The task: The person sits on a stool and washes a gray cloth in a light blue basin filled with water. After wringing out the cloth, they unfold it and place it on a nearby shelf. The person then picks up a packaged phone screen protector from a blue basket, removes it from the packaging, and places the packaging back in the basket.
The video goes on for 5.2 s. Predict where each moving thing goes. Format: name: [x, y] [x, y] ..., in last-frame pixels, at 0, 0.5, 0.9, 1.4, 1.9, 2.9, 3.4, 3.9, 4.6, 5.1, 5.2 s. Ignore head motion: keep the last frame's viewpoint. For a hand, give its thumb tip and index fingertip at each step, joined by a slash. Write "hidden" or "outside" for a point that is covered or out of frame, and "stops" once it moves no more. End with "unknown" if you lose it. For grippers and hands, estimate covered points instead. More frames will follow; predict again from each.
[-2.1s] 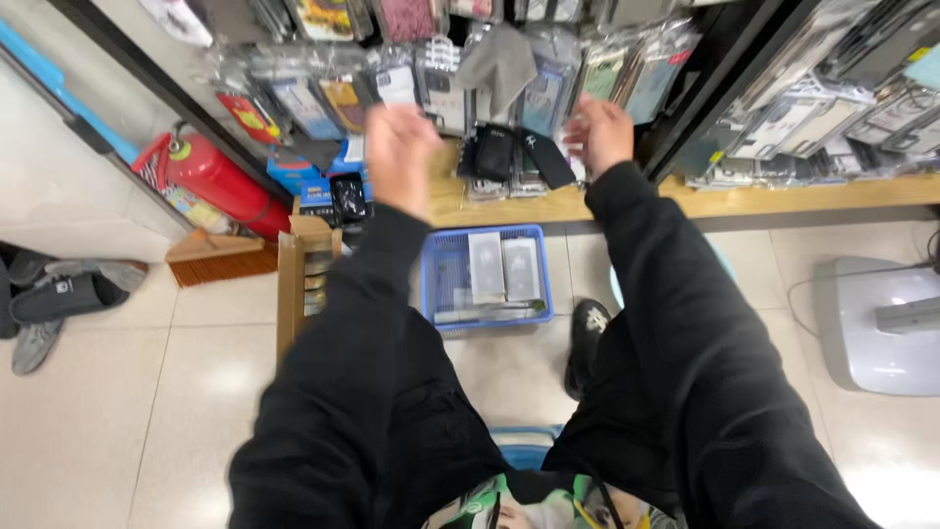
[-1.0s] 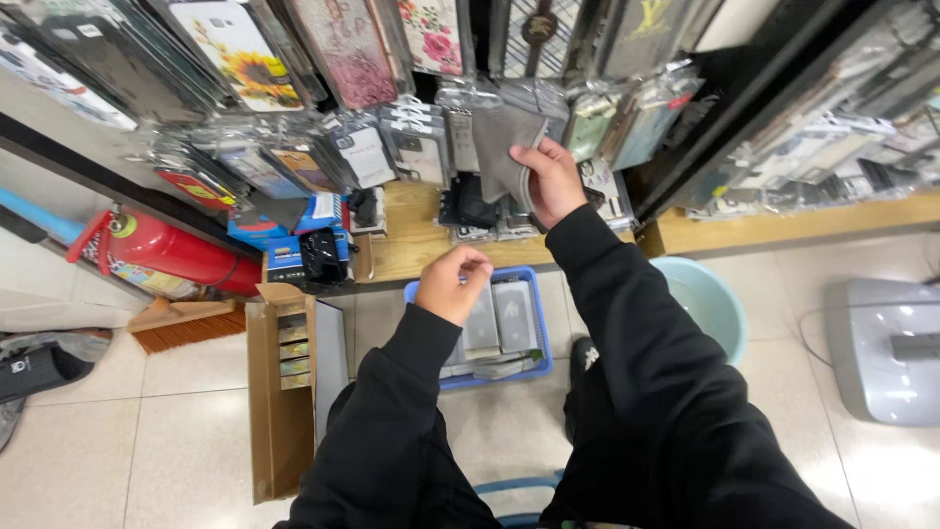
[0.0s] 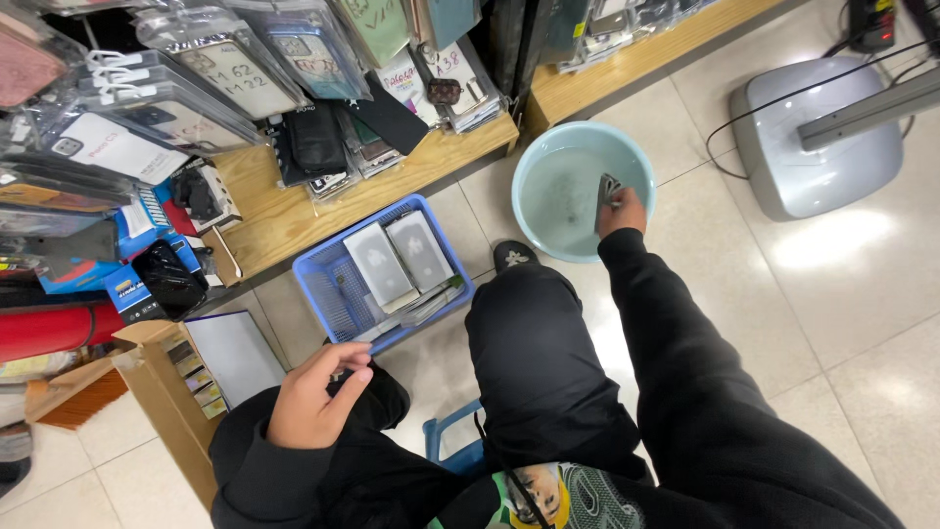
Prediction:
gray cloth: [607, 198] [357, 498] [357, 498] [357, 498] [357, 498] [357, 498] [357, 498] [357, 498] [357, 498] [357, 498] [344, 488]
light blue plastic basin: [582, 191] [580, 180] [578, 185] [604, 188] [543, 218] [367, 419] [392, 411] [398, 400] [405, 394] [407, 384] [407, 386]
left hand: [365, 370]/[370, 348] [368, 345]/[372, 325] [351, 346]/[355, 327] [293, 377]/[298, 369] unknown
right hand: [610, 208]/[613, 202] [598, 238]/[612, 253] [595, 248]/[600, 247] [646, 243]/[659, 242] [675, 279]/[674, 229] [470, 439]/[478, 405] outside [495, 15]/outside [365, 272]/[385, 259] [352, 347]/[360, 321] [374, 431]/[375, 397]

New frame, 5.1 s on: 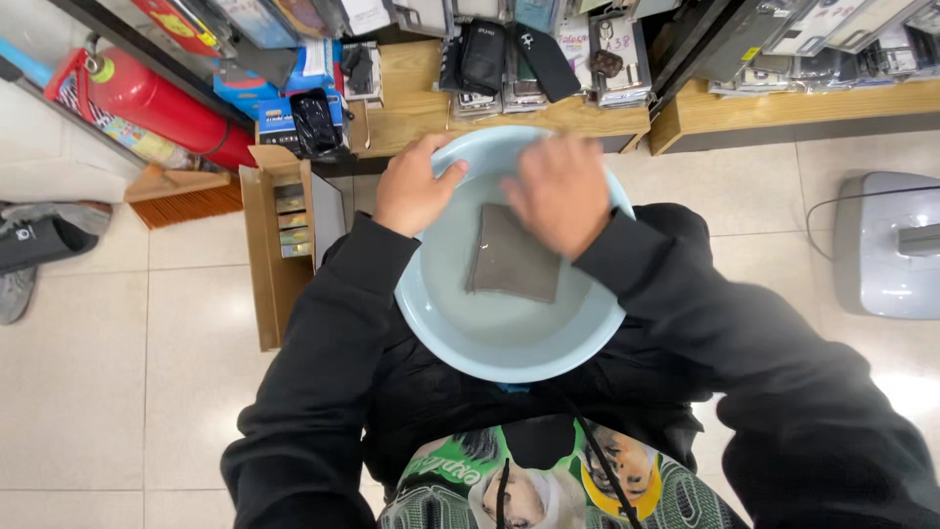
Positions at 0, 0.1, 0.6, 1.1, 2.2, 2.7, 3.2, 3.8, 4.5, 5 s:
gray cloth: [514, 257] [499, 254] [494, 260] [498, 261] [507, 264] [506, 253] [508, 245] [512, 249] [500, 213] [498, 210]
left hand: [470, 167]/[452, 141] [462, 164]/[447, 142] [473, 235]/[458, 233] [473, 253]/[459, 259] [495, 187]/[503, 195] [485, 183]/[494, 189] [484, 220]/[477, 227] [505, 183]/[511, 199] [486, 181]/[480, 190] [496, 205]/[488, 203]
right hand: [505, 185]/[527, 161] [483, 270]/[495, 243] [507, 233]/[510, 233] [521, 216]/[530, 203] [502, 183]/[498, 201] [493, 184]/[496, 207] [517, 195]/[531, 189] [509, 166]/[500, 187] [503, 198]/[512, 201] [507, 166]/[529, 172]

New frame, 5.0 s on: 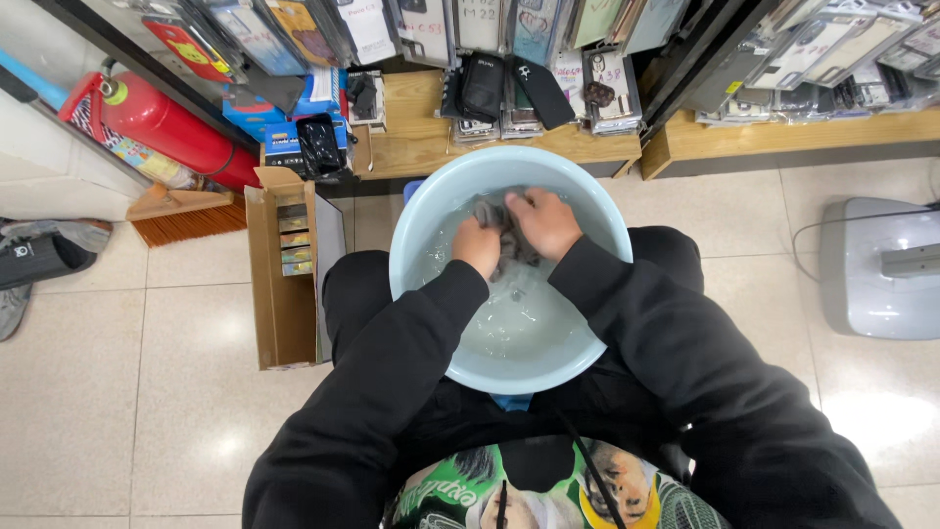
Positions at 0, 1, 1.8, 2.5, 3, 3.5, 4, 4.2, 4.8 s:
gray cloth: [502, 232] [511, 268] [507, 263] [510, 252] [515, 271] [516, 261] [516, 258] [530, 240] [500, 259]
left hand: [497, 227]/[489, 225] [501, 199]/[511, 208] [503, 208]/[513, 218] [498, 215]/[481, 226] [511, 207]/[527, 209] [503, 212]/[496, 227] [489, 228]/[474, 224] [492, 224]/[485, 227] [490, 170]/[500, 196]
right hand: [509, 191]/[529, 196] [500, 197]/[496, 215] [499, 213]/[499, 235] [521, 204]/[526, 214] [509, 188]/[506, 204] [513, 192]/[526, 211] [530, 206]/[537, 207] [538, 187]/[549, 185] [489, 234]/[474, 228]

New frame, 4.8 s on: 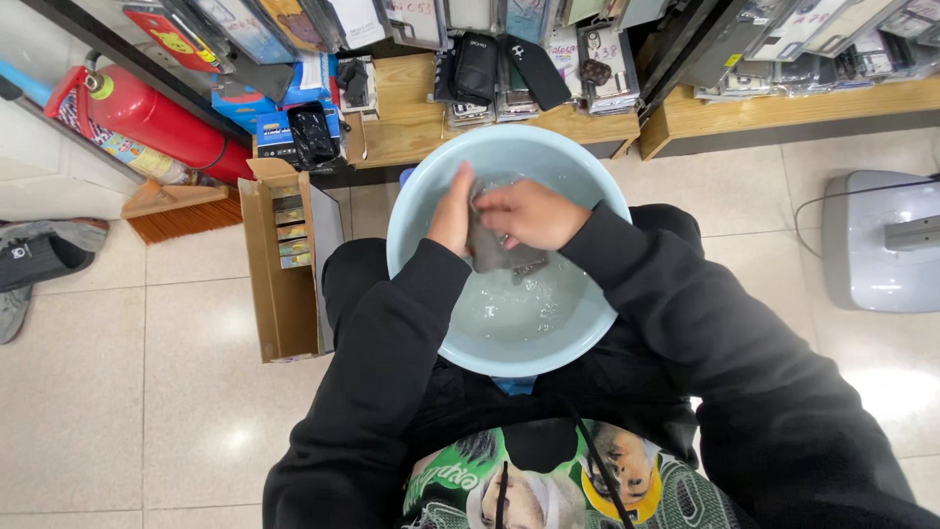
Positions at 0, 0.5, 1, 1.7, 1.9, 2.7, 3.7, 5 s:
gray cloth: [498, 242] [502, 235] [496, 234] [504, 232] [506, 233] [502, 237] [513, 248] [516, 254]
left hand: [485, 150]/[496, 179] [468, 220]/[459, 215] [485, 180]/[476, 191] [487, 217]/[473, 212] [481, 225]/[468, 213] [478, 219]/[467, 214] [509, 192]/[516, 192] [514, 183]/[525, 189]
right hand: [486, 218]/[471, 212] [521, 222]/[529, 205] [497, 198]/[500, 208] [522, 215]/[523, 192] [527, 214]/[518, 194] [515, 221]/[543, 206] [504, 161]/[503, 186] [504, 168]/[506, 188]

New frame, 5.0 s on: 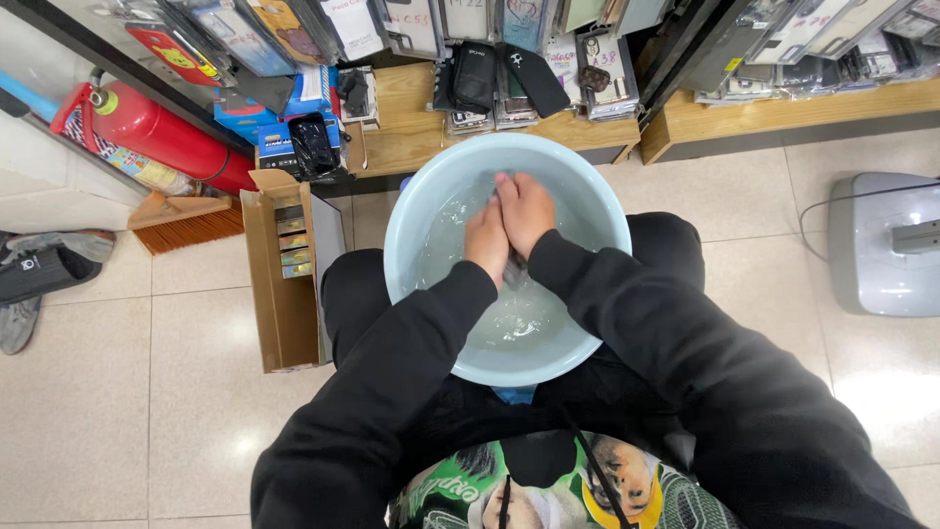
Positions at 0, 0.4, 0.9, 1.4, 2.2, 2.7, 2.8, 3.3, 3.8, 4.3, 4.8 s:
gray cloth: [513, 264] [503, 262] [501, 233] [498, 226] [504, 257] [502, 254] [501, 254] [503, 248] [497, 241] [504, 253] [511, 258]
left hand: [508, 194]/[520, 199] [493, 196]/[503, 199] [488, 228]/[469, 217] [476, 225]/[460, 225] [491, 191]/[500, 195] [492, 182]/[499, 190] [477, 182]/[483, 188] [484, 240]/[477, 247] [489, 186]/[485, 197] [492, 204]/[483, 216] [488, 252]/[481, 216]
right hand: [500, 177]/[502, 197] [490, 198]/[493, 208] [525, 225]/[524, 208] [523, 222]/[526, 206] [491, 194]/[487, 211] [492, 199]/[491, 214] [490, 206]/[498, 224] [529, 230]/[535, 222] [493, 204]/[496, 214] [501, 212]/[508, 214] [538, 245]/[522, 228]

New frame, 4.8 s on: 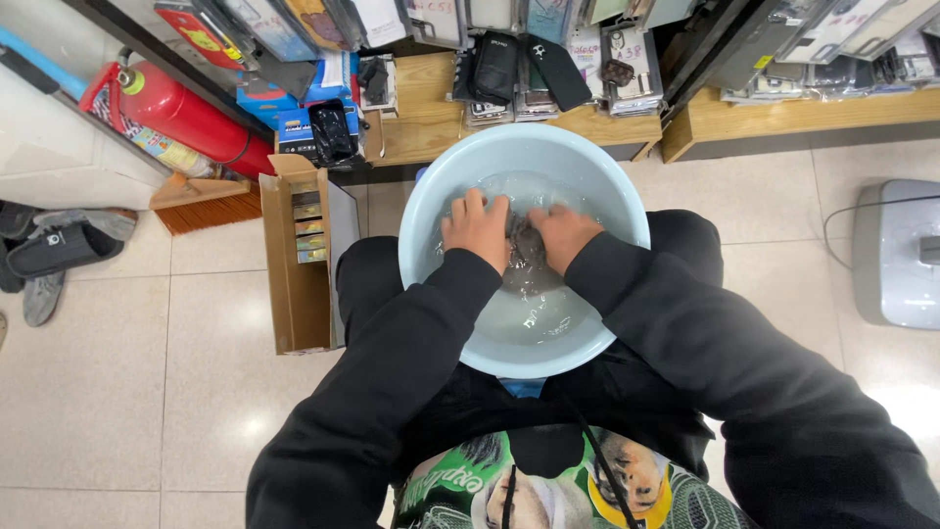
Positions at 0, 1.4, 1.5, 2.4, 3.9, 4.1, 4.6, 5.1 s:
gray cloth: [526, 253] [527, 202] [525, 216] [519, 237] [503, 205] [514, 202] [511, 202] [536, 211]
left hand: [503, 246]/[498, 209] [505, 201]/[505, 196] [495, 194]/[497, 209] [492, 250]/[490, 227] [502, 193]/[498, 171] [499, 214]/[492, 167] [513, 195]/[498, 169] [507, 225]/[543, 187]
right hand: [554, 241]/[538, 223] [527, 148]/[528, 159] [524, 173]/[523, 170] [551, 231]/[523, 228] [504, 246]/[512, 169] [533, 215]/[526, 173] [498, 193]/[498, 164] [516, 235]/[511, 218]

